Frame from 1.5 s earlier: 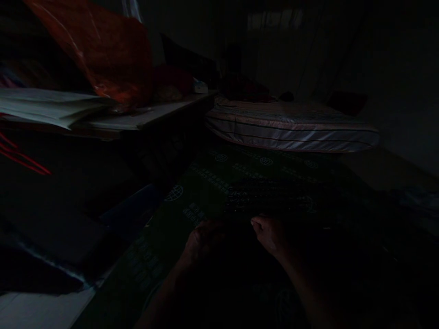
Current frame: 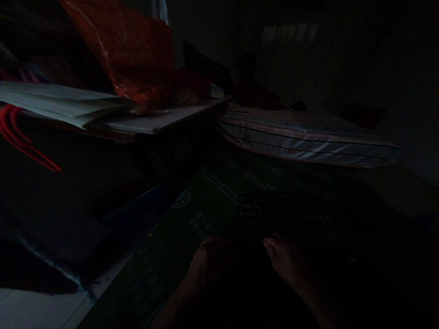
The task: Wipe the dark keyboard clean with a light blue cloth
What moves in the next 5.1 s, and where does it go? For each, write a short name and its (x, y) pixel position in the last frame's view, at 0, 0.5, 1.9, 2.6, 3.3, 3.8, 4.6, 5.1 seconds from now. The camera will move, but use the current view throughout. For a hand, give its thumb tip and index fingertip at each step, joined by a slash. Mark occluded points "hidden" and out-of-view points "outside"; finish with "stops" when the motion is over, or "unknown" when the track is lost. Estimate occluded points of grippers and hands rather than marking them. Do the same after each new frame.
right hand: (268, 244)/(267, 254) (265, 230)/(264, 240) (255, 192)/(252, 191) (254, 192)/(254, 192) (256, 255)/(253, 256) (251, 254)/(247, 256) stops

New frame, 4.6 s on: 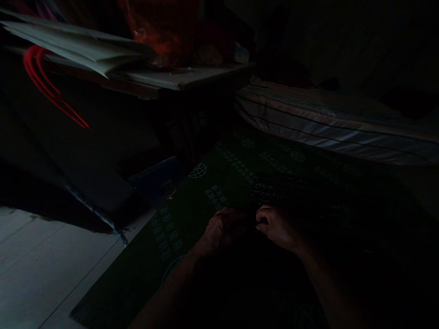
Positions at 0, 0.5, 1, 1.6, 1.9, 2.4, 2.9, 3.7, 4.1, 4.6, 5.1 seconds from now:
left hand: (244, 228)/(248, 219) (244, 229)/(247, 218) (251, 234)/(257, 222) (253, 236)/(261, 224) (253, 236)/(260, 224) (253, 236)/(260, 225) (253, 235)/(260, 225) (253, 234)/(260, 226) (254, 234)/(262, 225) (253, 234)/(262, 226) (250, 233)/(260, 224)
right hand: (260, 227)/(258, 228) (260, 227)/(258, 227) (260, 227)/(259, 229) (260, 228)/(260, 229) (260, 227)/(258, 227) (259, 226)/(260, 230) (260, 226)/(260, 231) (259, 226)/(261, 231) (264, 228)/(256, 230) (264, 235)/(255, 225) (262, 229)/(255, 224)

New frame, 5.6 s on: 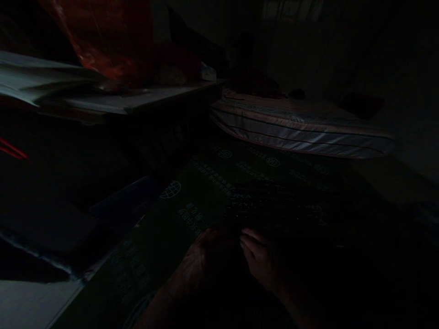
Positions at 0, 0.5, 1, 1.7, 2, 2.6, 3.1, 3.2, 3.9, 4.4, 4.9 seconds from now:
right hand: (244, 244)/(236, 243) (246, 243)/(237, 243) (248, 243)/(239, 244) (253, 238)/(243, 238) (258, 228)/(250, 227) (261, 185)/(256, 186) (254, 182)/(252, 181) (254, 182)/(251, 182) (252, 182)/(250, 184) (252, 181)/(251, 182) (256, 206)/(252, 207)

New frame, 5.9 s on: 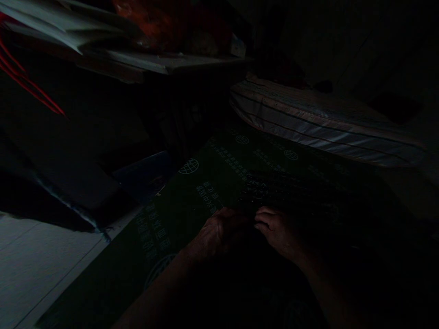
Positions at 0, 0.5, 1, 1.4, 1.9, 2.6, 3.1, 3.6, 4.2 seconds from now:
right hand: (257, 226)/(254, 230) (257, 226)/(257, 234) (258, 225)/(253, 229) (258, 226)/(250, 228) (263, 232)/(253, 221) (273, 223)/(266, 221) (272, 223)/(263, 224) (270, 222)/(262, 225) (268, 222)/(261, 226)

